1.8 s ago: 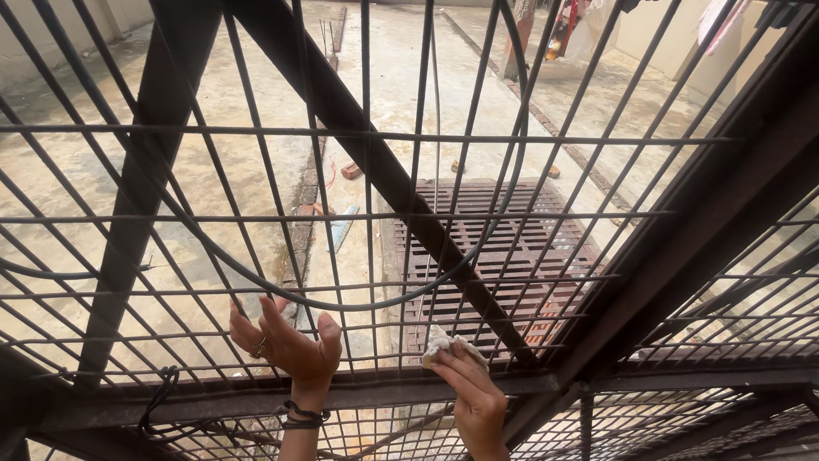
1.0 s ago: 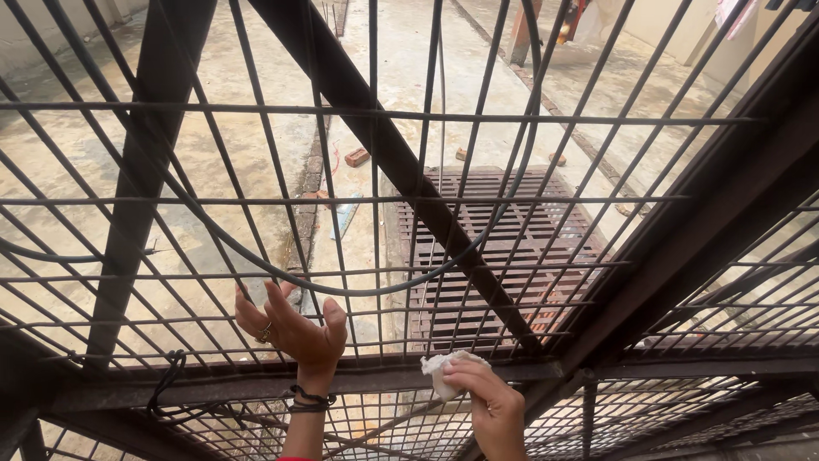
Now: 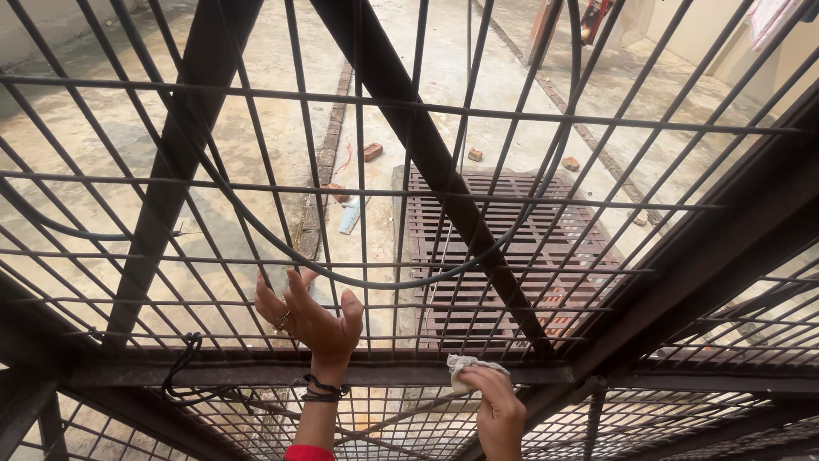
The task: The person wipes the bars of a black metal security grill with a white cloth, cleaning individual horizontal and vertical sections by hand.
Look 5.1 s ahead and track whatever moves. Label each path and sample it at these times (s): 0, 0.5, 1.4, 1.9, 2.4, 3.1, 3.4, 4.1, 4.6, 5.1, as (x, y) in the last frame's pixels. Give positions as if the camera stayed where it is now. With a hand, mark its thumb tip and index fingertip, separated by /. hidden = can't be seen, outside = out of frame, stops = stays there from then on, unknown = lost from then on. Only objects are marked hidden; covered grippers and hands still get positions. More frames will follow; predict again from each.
white cloth: (471, 370) (541, 331) (502, 371) (423, 373) (378, 375) (432, 386) (501, 375) (410, 378) (301, 391) (507, 378)
right hand: (483, 389)/(467, 372) (547, 349)/(544, 335) (511, 387)/(497, 373) (433, 391)/(416, 372) (380, 388)/(367, 376) (449, 399)/(427, 387) (507, 391)/(505, 368) (411, 390)/(400, 368) (343, 402)/(327, 387) (512, 391)/(509, 371)

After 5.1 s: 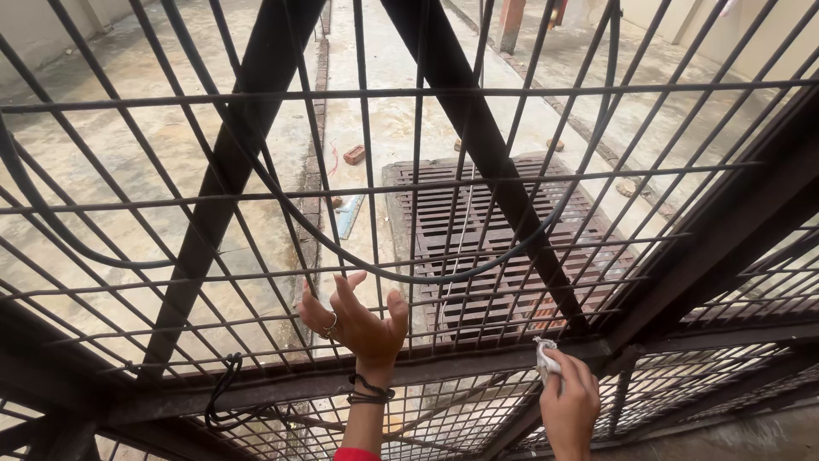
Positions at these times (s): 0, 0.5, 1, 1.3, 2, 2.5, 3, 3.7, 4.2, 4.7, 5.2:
white cloth: (548, 357) (633, 308) (598, 366) (590, 365) (591, 318) (583, 328) (581, 327) (577, 325) (526, 338) (482, 349) (526, 348)
right hand: (555, 370)/(549, 350) (630, 318)/(631, 299) (601, 362)/(606, 339) (596, 354)/(592, 334) (589, 332)/(594, 308) (569, 346)/(580, 319) (570, 345)/(581, 319) (567, 340)/(579, 314) (514, 346)/(523, 326) (475, 360)/(470, 348) (510, 360)/(506, 348)

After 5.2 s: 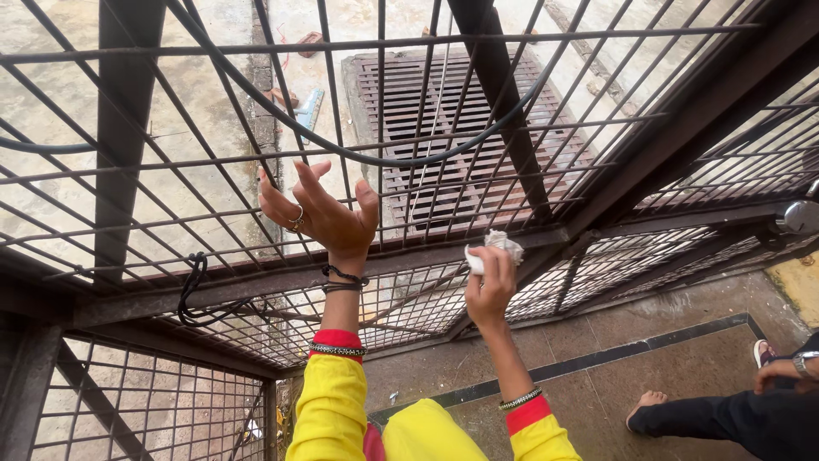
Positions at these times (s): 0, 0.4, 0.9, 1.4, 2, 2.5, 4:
white cloth: (493, 251) (456, 248) (467, 236) (319, 272) (524, 236) (409, 247) (374, 274)
right hand: (477, 263)/(474, 251) (458, 251)/(481, 241) (458, 253)/(470, 235) (330, 289)/(316, 271) (531, 259)/(521, 241) (416, 277)/(398, 255) (389, 277)/(369, 271)

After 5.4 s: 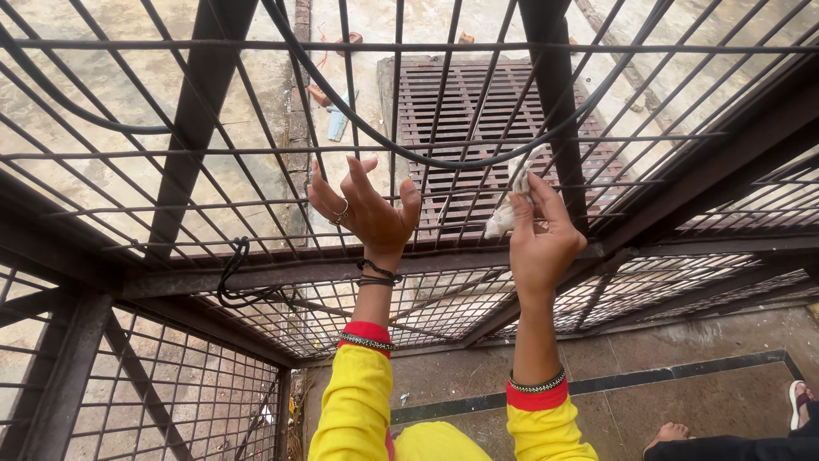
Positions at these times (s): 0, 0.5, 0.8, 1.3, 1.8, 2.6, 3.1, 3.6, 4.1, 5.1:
white cloth: (513, 201) (537, 185) (538, 183) (517, 205) (489, 234) (476, 205) (451, 199) (417, 242) (419, 252) (484, 248)
right hand: (516, 194)/(532, 175) (538, 184)/(556, 167) (533, 180)/(559, 173) (515, 204)/(531, 201) (486, 236)/(502, 223) (472, 222)/(476, 201) (464, 229)/(463, 208) (417, 261)/(407, 245) (430, 268)/(415, 260) (467, 268)/(460, 249)

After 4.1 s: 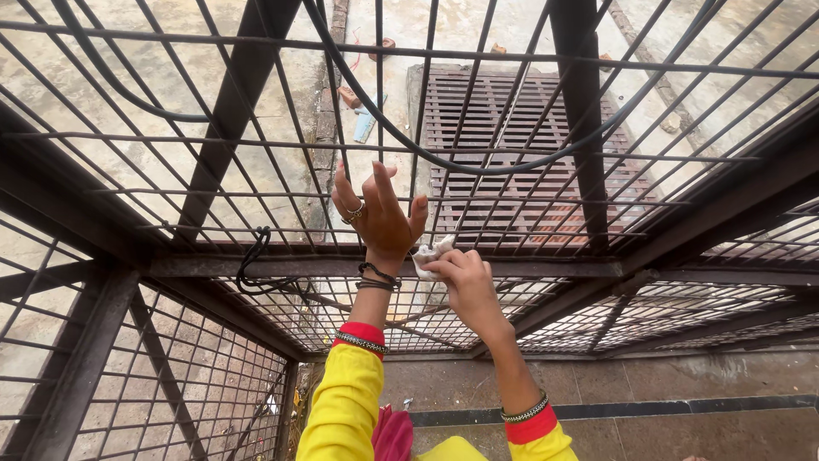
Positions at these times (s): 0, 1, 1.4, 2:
white cloth: (433, 259) (497, 259) (462, 263) (408, 336)
right hand: (442, 276)/(427, 266) (479, 278)/(473, 258) (452, 283)/(444, 266) (402, 314)/(392, 302)

